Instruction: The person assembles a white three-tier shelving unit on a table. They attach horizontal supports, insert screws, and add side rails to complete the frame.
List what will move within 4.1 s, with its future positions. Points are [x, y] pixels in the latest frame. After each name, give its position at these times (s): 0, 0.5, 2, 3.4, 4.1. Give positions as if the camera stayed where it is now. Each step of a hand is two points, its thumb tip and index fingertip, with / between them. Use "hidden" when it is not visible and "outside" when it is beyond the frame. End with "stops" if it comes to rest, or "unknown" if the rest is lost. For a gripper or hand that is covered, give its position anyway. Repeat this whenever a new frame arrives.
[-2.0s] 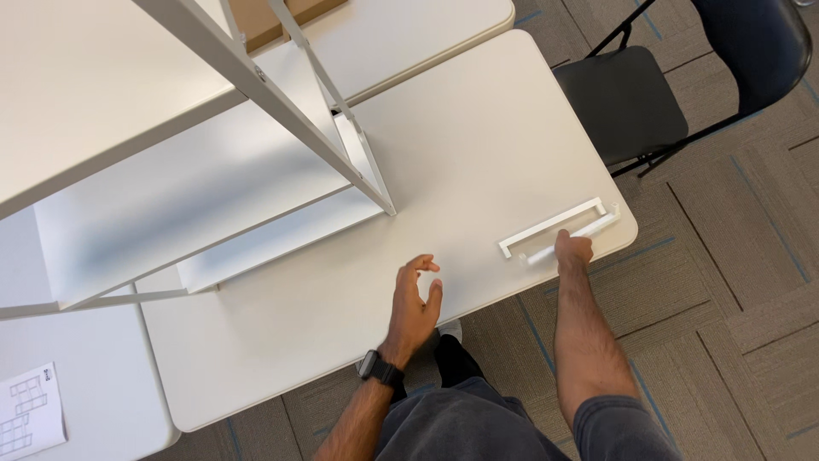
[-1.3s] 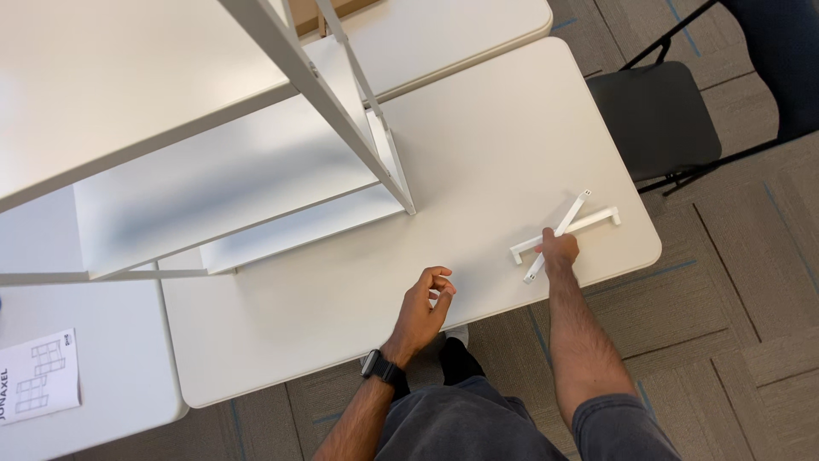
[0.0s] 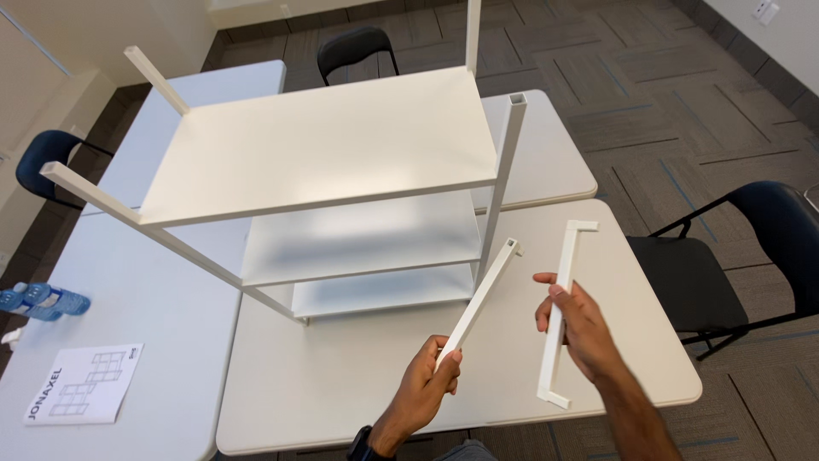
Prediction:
white U-shaped side rail: [475, 307] [374, 215] [359, 93] [335, 90] [32, 10]
white U-shaped side rail: [559, 311] [619, 228] [527, 16] [517, 17] [504, 19]
left hand: [457, 352]/[459, 358] [348, 282]/[352, 291] [346, 118]/[362, 133] [326, 113]/[342, 125] [25, 34]/[55, 70]
right hand: [554, 285]/[534, 279] [624, 198]/[581, 189] [503, 12]/outside [499, 12]/outside [488, 16]/outside

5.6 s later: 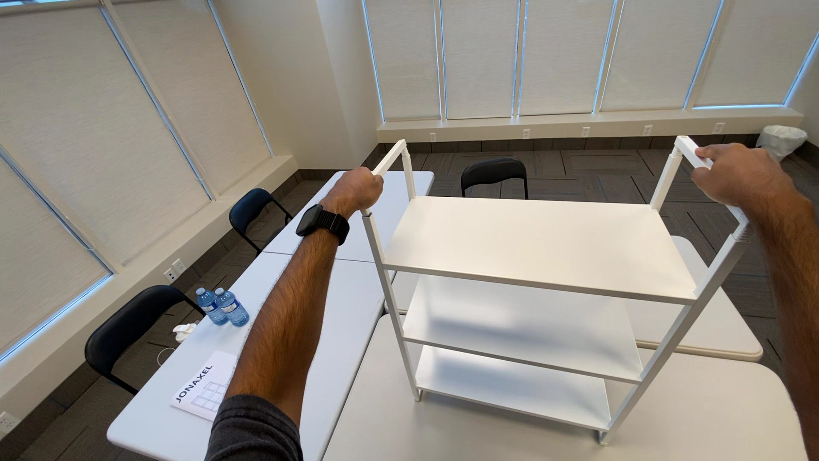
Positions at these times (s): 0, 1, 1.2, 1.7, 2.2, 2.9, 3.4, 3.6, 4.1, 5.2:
left hand: [374, 179]/[370, 194] [377, 187]/[388, 161] [379, 188]/[391, 160] [378, 187]/[388, 159] [377, 182]/[390, 157] [379, 181]/[387, 159] [373, 170]/[382, 163] [367, 184]/[387, 189] [368, 191]/[370, 222] [372, 192]/[378, 223]
right hand: [700, 170]/[699, 152] [705, 174]/[701, 153] [706, 175]/[704, 153] [705, 172]/[701, 151] [710, 173]/[703, 149] [711, 173]/[701, 150] [715, 160]/[709, 156] [768, 189]/[737, 185] [753, 217]/[714, 238] [748, 209]/[703, 231]

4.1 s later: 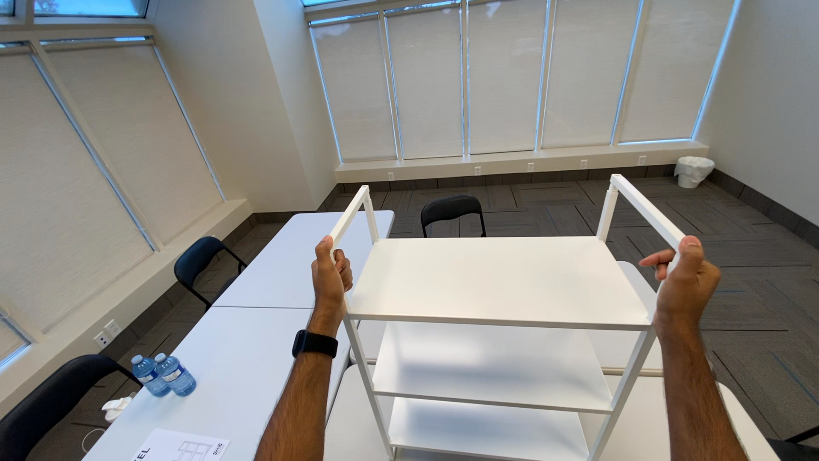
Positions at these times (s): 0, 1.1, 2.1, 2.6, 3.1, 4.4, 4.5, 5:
small metal Allen key: hidden hidden [620, 451] outside outside outside outside outside
left hand: [330, 239]/[333, 270] [334, 239]/[342, 271] [539, 441]/[540, 438] outside outside outside outside outside
right hand: [686, 245]/[657, 266] [681, 238]/[647, 259] [621, 425]/[625, 391] [600, 460]/[599, 429] outside/[607, 459] outside outside outside

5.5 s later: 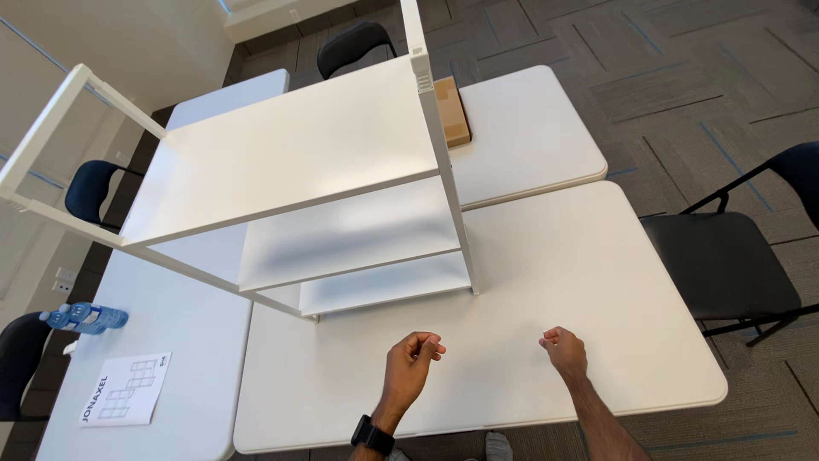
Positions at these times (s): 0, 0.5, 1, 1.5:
left hand: [434, 338]/[440, 342] [411, 355]/[417, 359] [386, 368]/[394, 373] [318, 410]/[330, 413]
right hand: [542, 340]/[545, 340] [541, 343]/[541, 341] [542, 367]/[548, 356] [517, 458]/[522, 448]

